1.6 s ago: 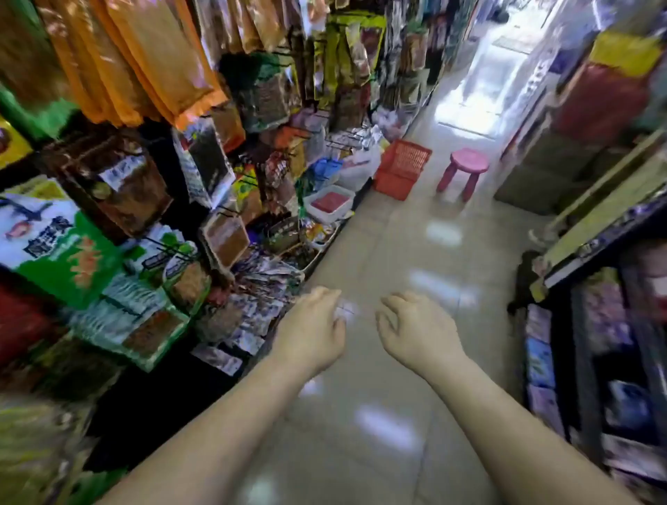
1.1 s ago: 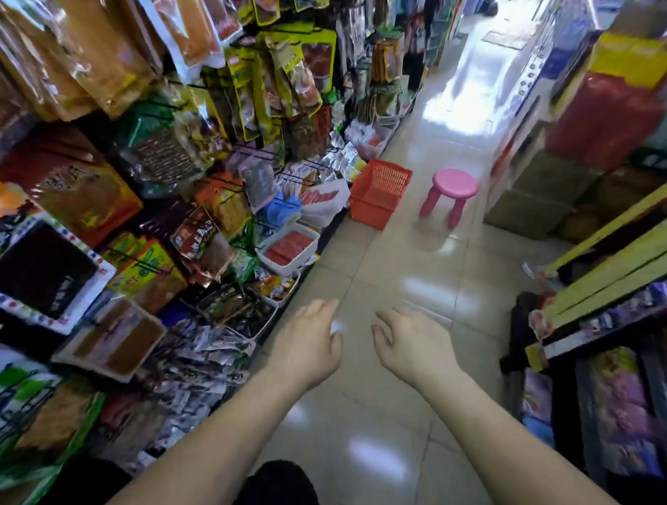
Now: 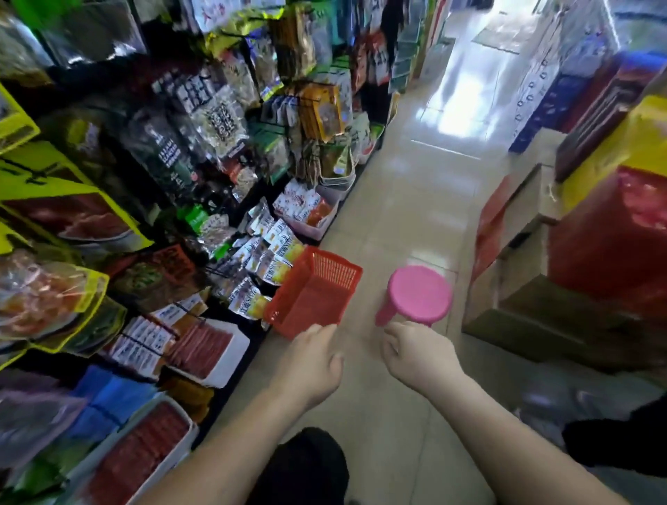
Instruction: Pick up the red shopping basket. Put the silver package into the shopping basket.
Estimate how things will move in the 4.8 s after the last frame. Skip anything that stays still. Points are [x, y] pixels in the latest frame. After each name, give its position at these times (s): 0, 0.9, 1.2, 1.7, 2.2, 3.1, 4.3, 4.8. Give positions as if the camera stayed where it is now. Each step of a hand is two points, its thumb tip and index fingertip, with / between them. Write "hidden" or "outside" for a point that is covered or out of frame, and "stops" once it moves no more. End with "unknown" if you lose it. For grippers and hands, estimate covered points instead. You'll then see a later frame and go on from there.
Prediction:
silver and yellow chip packet: hidden [252, 299] [252, 299] [252, 299] [252, 299] [252, 299] [257, 293] [285, 265]
left hand: [338, 353]/[331, 333] [333, 192]/[317, 190] [311, 191]/[294, 189] [305, 189]/[300, 192] [276, 221]/[276, 227] [292, 288]/[284, 289] [257, 298]/[249, 298] [281, 260]/[271, 263]
right hand: [387, 341]/[391, 344] [348, 183]/[348, 188] [332, 180]/[332, 184] [319, 168]/[319, 172] [288, 208]/[295, 205] [298, 262]/[291, 263] [253, 284]/[256, 279] [290, 253]/[283, 243]

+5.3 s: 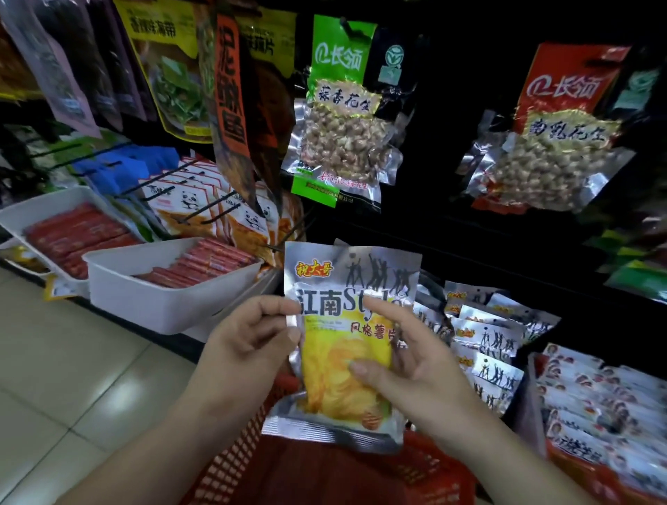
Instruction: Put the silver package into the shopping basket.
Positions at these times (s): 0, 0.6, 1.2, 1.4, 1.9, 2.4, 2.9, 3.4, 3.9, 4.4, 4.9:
silver and yellow chip packet: [344, 346] [362, 309] [352, 316] [372, 332] [352, 364] [356, 333] [340, 351] [352, 344] [309, 339] [294, 367] [310, 369]
silver and yellow chip packet: [297, 364] [297, 364] [297, 364] [297, 364] [297, 364] [297, 364] [297, 364] [297, 364] [297, 364] [297, 364] [300, 321]
left hand: [295, 330]/[299, 314] [323, 360]/[323, 308] [345, 396]/[358, 336] [374, 408]/[389, 361] [333, 370]/[329, 318] [334, 382]/[329, 304] [313, 345]/[315, 314] [375, 451]/[390, 402] [274, 325]/[279, 323] [293, 367]/[298, 353] [285, 359]/[293, 363]
right hand: [351, 372]/[360, 307] [381, 365]/[383, 310] [372, 367]/[368, 303] [379, 347]/[375, 297] [379, 348]/[376, 303] [373, 354]/[389, 289] [360, 402]/[360, 317] [364, 341]/[373, 292] [341, 337]/[326, 318] [309, 378]/[302, 371] [342, 312]/[343, 293]

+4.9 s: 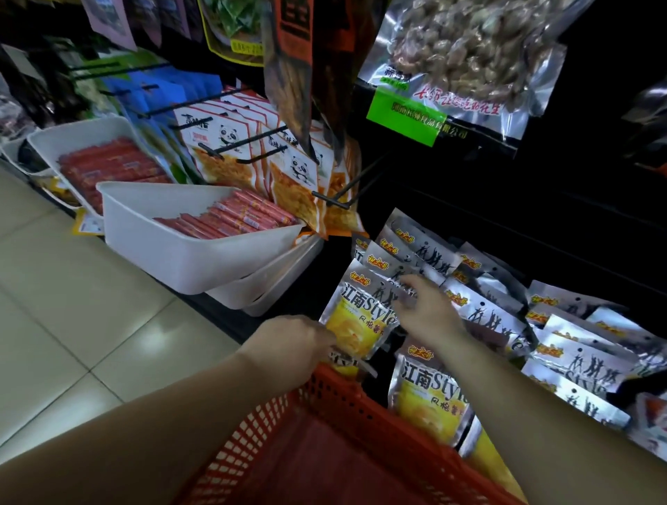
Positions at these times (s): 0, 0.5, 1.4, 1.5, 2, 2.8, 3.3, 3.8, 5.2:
silver and yellow chip packet: [360, 310] [357, 308] [396, 413] hidden hidden [585, 403] hidden hidden [539, 459]
left hand: [319, 346]/[328, 352] [334, 342]/[349, 344] [331, 296]/[325, 287] [351, 308]/[350, 297] [399, 368]/[410, 292] [408, 431]/[390, 268] outside/[521, 370] [404, 367]/[398, 307] [422, 385]/[435, 370]
right hand: [395, 300]/[398, 277] [387, 286]/[387, 287] [448, 255]/[504, 263] [477, 307]/[535, 317] [504, 389]/[527, 310] [493, 422]/[497, 315] [514, 429]/[490, 310] [501, 414]/[514, 334] [512, 377]/[513, 352]

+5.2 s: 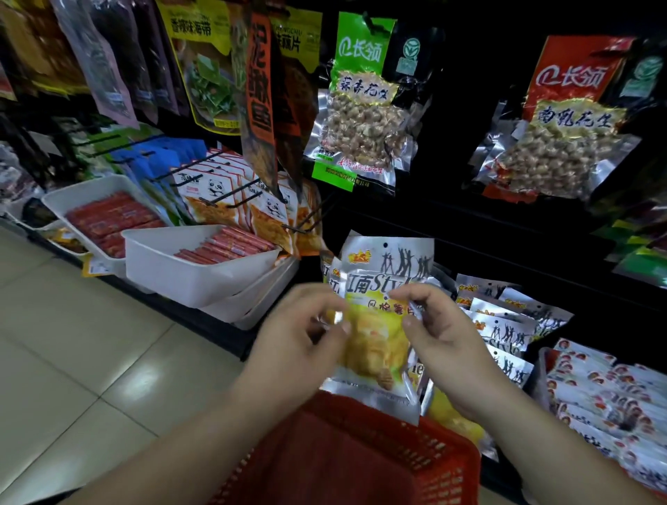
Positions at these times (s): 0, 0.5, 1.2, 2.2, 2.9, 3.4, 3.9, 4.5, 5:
silver and yellow chip packet: [377, 325] [337, 305] [334, 288] [333, 351] stops
silver and yellow chip packet: hidden hidden hidden [342, 294] [336, 274] [353, 294] [391, 374] [369, 339] [374, 335]
left hand: [349, 324]/[353, 313] [321, 297]/[317, 297] [295, 318]/[300, 306] [289, 316]/[295, 300] [293, 293]/[299, 284] [329, 283]/[310, 284] [364, 363]/[367, 318] [343, 319]/[340, 280] [361, 371]/[356, 322]
right hand: [402, 318]/[389, 298] [361, 301]/[369, 261] [341, 252]/[343, 262] [357, 285]/[357, 271] [354, 255]/[354, 253] [398, 295]/[424, 286] [388, 344]/[393, 317] [379, 344]/[382, 301] [388, 389]/[378, 314]

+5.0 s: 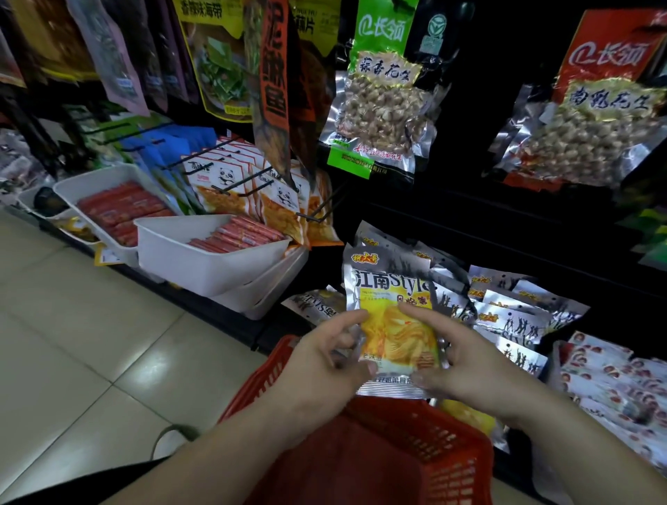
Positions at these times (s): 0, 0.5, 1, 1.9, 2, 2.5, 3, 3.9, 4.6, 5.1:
silver and yellow chip packet: [392, 325] [392, 316] [386, 335] [397, 314] [385, 324] [373, 344] [273, 295] [309, 259] [357, 314] [343, 323]
silver and yellow chip packet: [316, 305] [316, 305] hidden hidden hidden hidden [326, 308] [344, 284] [350, 283] [334, 298]
left hand: [379, 361]/[374, 312] [405, 373]/[418, 343] [357, 321]/[357, 282] [368, 332]/[365, 293] [352, 310]/[342, 293] [370, 346]/[371, 312] [265, 282]/[273, 280] [290, 266]/[292, 267] [339, 311]/[345, 311] [330, 311]/[329, 323]
right hand: [405, 379]/[396, 304] [397, 320]/[391, 284] [399, 329]/[400, 287] [404, 344]/[410, 278] [399, 355]/[399, 288] [396, 317]/[392, 304] [354, 311]/[350, 311] [360, 281]/[356, 281] [371, 271]/[368, 273] [360, 304]/[356, 306]

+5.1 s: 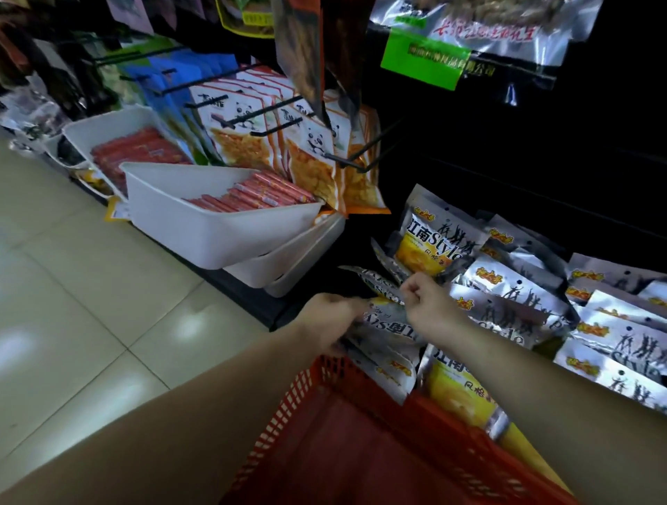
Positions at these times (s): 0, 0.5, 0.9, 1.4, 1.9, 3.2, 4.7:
silver and yellow chip packet: [384, 323] [367, 318] [367, 309] [367, 309] [367, 309] hidden hidden
silver and yellow chip packet: [373, 283] [377, 283] [386, 269] [377, 273] [390, 256] [470, 366] [496, 361]
left hand: [366, 302]/[364, 317] [332, 315]/[336, 308] [329, 312]/[336, 303] [343, 285]/[350, 276] [342, 266]/[339, 246] [374, 284]/[369, 269] [433, 353]/[442, 315]
right hand: [408, 294]/[402, 297] [412, 277]/[405, 282] [421, 246]/[415, 249] [400, 259]/[402, 274] [410, 229]/[415, 246] [492, 370]/[516, 286] [542, 349]/[553, 272]

